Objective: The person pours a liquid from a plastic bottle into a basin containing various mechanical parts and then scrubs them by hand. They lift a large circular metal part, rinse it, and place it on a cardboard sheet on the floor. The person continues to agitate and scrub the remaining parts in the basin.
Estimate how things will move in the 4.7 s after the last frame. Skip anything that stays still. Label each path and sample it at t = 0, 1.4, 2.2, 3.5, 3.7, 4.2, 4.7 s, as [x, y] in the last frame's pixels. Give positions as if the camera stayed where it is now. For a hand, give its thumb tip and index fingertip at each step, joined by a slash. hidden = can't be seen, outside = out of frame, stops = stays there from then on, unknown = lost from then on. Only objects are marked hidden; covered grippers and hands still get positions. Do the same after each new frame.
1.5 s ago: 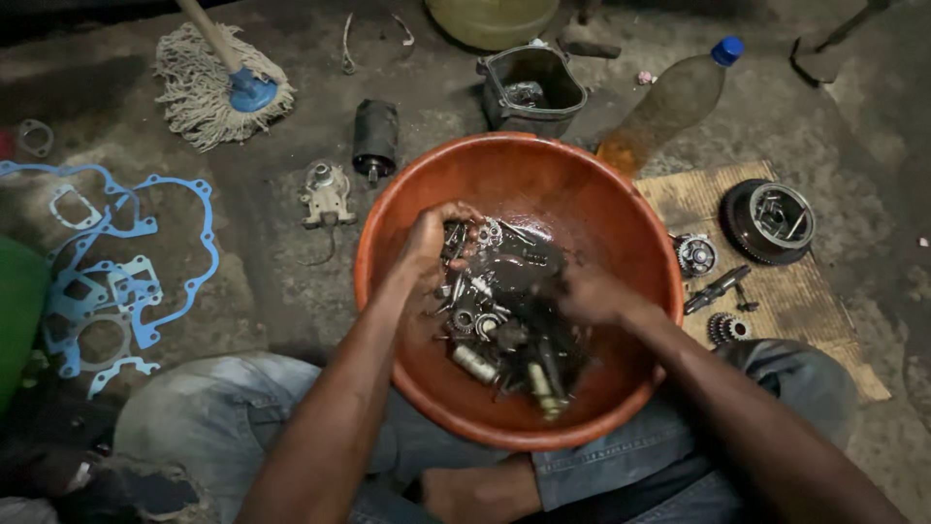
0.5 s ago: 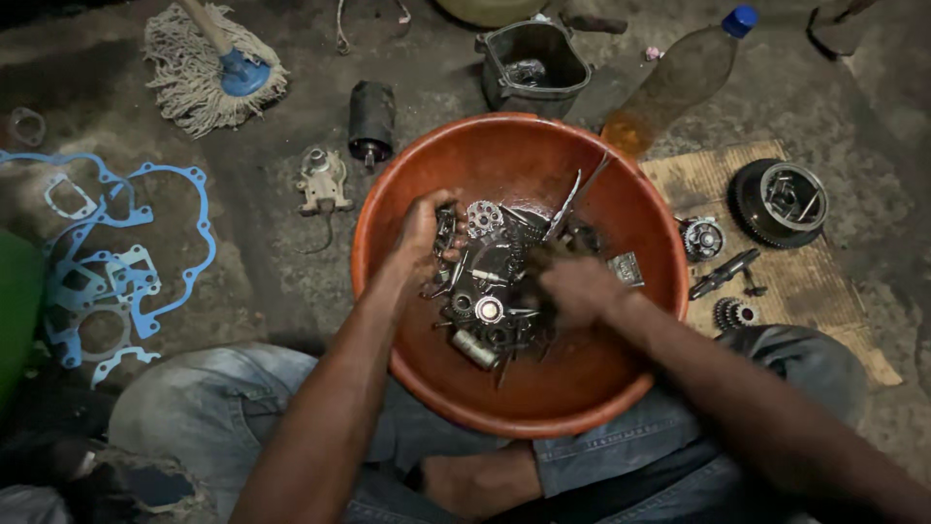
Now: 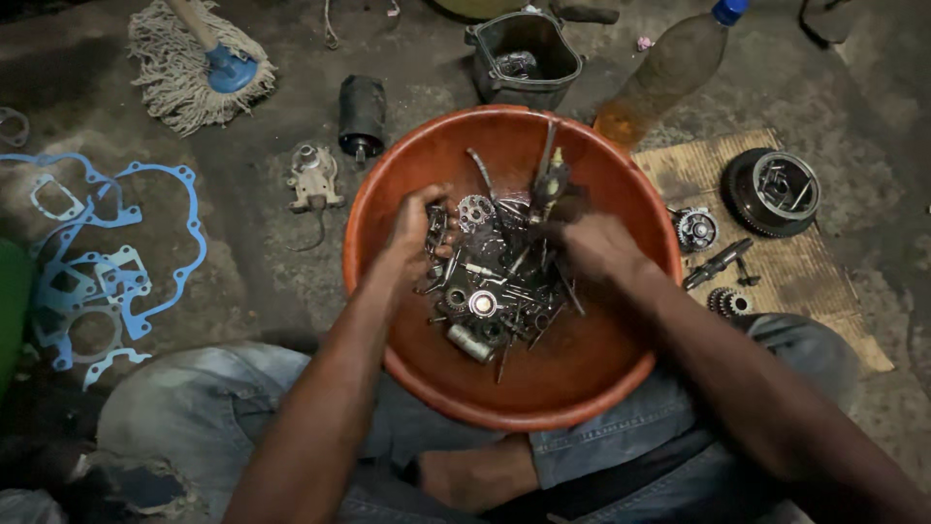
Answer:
handful of small bolts and screws: [436, 227] [439, 231] [452, 233] stops
left hand: [444, 186]/[447, 205] [444, 193]/[451, 212] [443, 200]/[464, 206] stops
right hand: [567, 247]/[541, 239] [569, 291]/[555, 286] [549, 282]/[552, 290] [572, 315]/[570, 304] [572, 310]/[574, 294] [547, 311]/[547, 308] [543, 332]/[527, 319]

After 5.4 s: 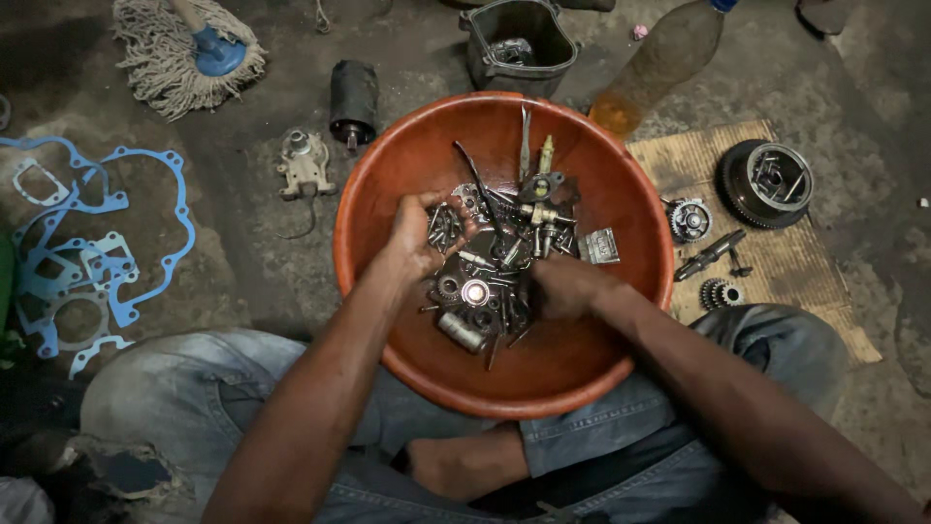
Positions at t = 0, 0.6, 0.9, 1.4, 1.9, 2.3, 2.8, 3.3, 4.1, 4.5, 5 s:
right hand: [544, 309]/[531, 294] [547, 292]/[546, 281] [545, 317]/[539, 296] [542, 315]/[539, 300] [556, 269]/[548, 262] [531, 274]/[521, 285] [529, 331]/[531, 310] [555, 283]/[544, 274] [527, 343]/[520, 323] [529, 306]/[518, 301] [531, 294]/[525, 291]

